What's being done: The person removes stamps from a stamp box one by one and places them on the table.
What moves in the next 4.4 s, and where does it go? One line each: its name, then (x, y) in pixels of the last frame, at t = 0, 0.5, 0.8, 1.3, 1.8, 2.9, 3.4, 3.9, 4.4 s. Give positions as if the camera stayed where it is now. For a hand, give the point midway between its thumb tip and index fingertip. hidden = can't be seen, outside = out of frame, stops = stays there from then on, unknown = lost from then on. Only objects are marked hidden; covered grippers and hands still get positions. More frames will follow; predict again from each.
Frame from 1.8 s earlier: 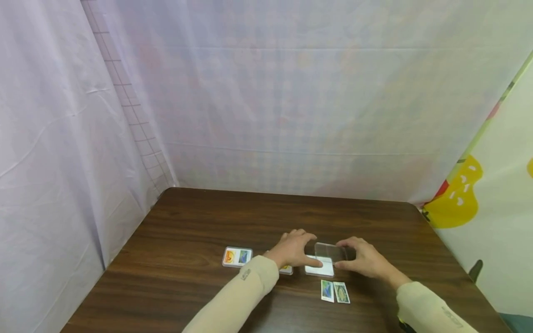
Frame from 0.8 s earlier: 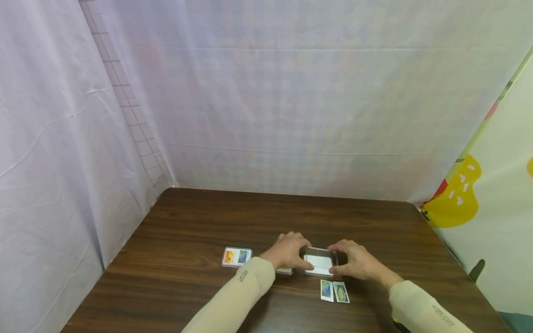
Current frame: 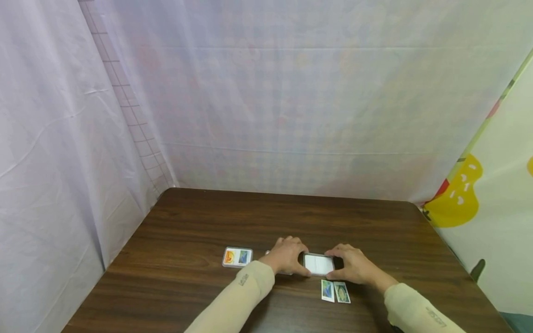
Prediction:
left hand: (316, 262) (316, 262) (316, 261) (316, 262) (317, 259) (299, 248) (285, 250) (281, 254) (279, 257)
right hand: (331, 263) (331, 263) (332, 263) (332, 263) (331, 262) (322, 249) (312, 249) (300, 256) (295, 259)

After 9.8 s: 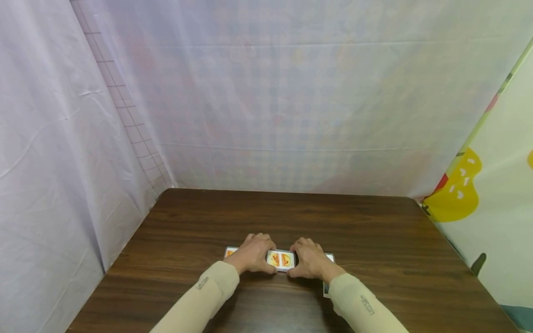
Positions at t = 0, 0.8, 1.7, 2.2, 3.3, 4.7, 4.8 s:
clear plastic lid: (281, 260) (280, 261) (280, 260) (280, 260) (280, 260) (270, 238) (269, 238)
left hand: (283, 259) (283, 259) (283, 259) (284, 258) (283, 259) (272, 237) (271, 237)

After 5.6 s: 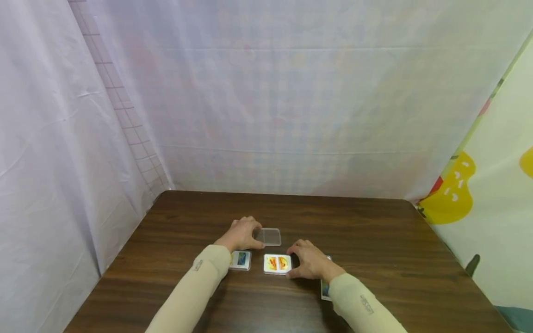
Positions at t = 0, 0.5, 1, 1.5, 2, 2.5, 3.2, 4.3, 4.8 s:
left hand: (271, 235) (272, 235) (272, 232) (270, 229) (273, 232) (274, 236) (275, 247) (276, 254) (276, 255)

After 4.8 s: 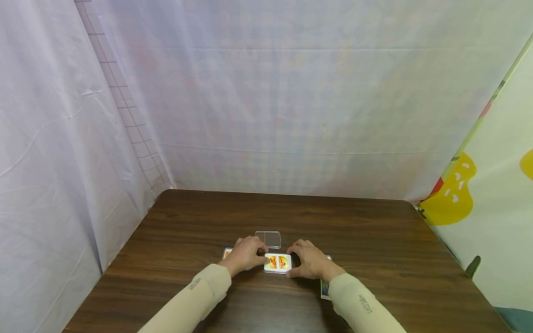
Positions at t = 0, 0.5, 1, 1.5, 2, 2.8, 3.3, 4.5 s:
yellow and red stamp: (272, 263) (272, 260) (271, 259) (272, 257) (272, 250) (272, 251) (274, 258) (270, 279)
left hand: (276, 254) (276, 253) (276, 253) (276, 250) (276, 246) (276, 246) (277, 252) (274, 273)

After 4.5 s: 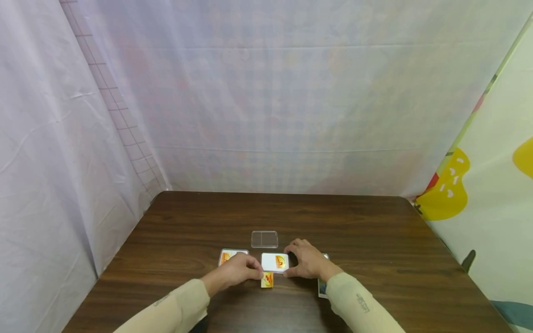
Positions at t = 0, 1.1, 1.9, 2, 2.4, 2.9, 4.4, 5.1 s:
left hand: (271, 273) (270, 274) (272, 267) (272, 266) (275, 259) (280, 253) stops

